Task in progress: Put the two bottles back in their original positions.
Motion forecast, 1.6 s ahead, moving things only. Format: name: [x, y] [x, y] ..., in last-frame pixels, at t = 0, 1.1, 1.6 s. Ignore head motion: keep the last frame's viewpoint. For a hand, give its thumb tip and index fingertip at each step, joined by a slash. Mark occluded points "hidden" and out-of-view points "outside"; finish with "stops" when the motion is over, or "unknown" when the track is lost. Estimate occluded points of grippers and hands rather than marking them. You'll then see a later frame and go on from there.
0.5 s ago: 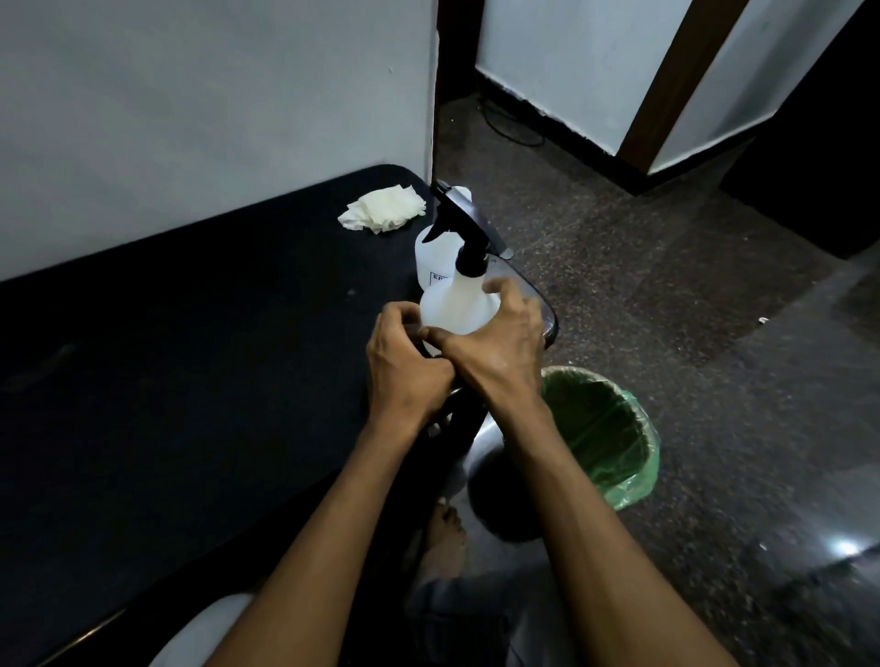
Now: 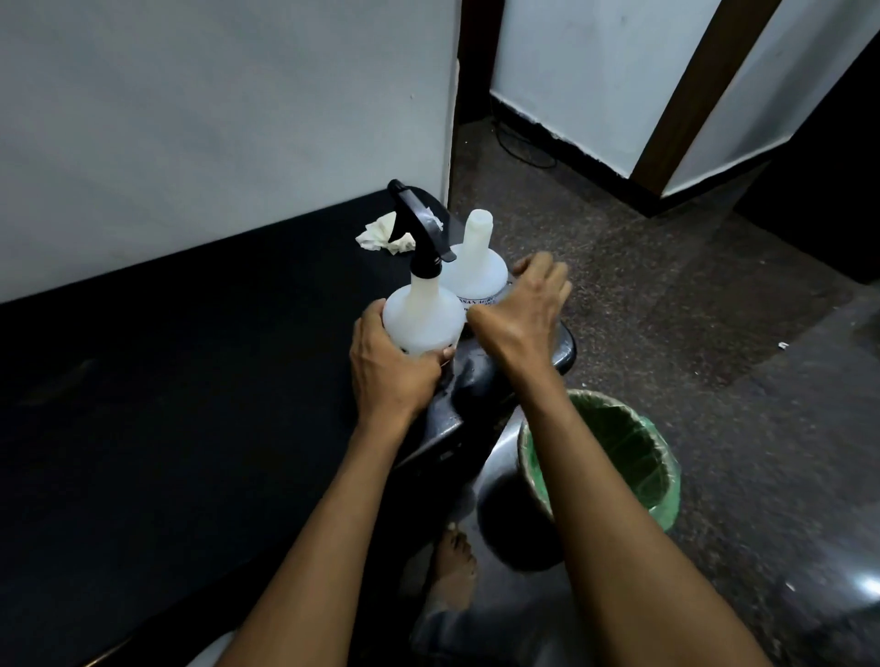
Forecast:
white spray bottle with black trigger: [424, 303] [424, 277] [424, 277]
white plastic bottle with narrow neck: [474, 271] [633, 415] [597, 500]
left hand: [456, 349]/[392, 305] [600, 430]/[601, 395] [597, 455]/[598, 421]
right hand: [474, 304]/[511, 273] [602, 440]/[642, 403] [602, 456]/[628, 430]

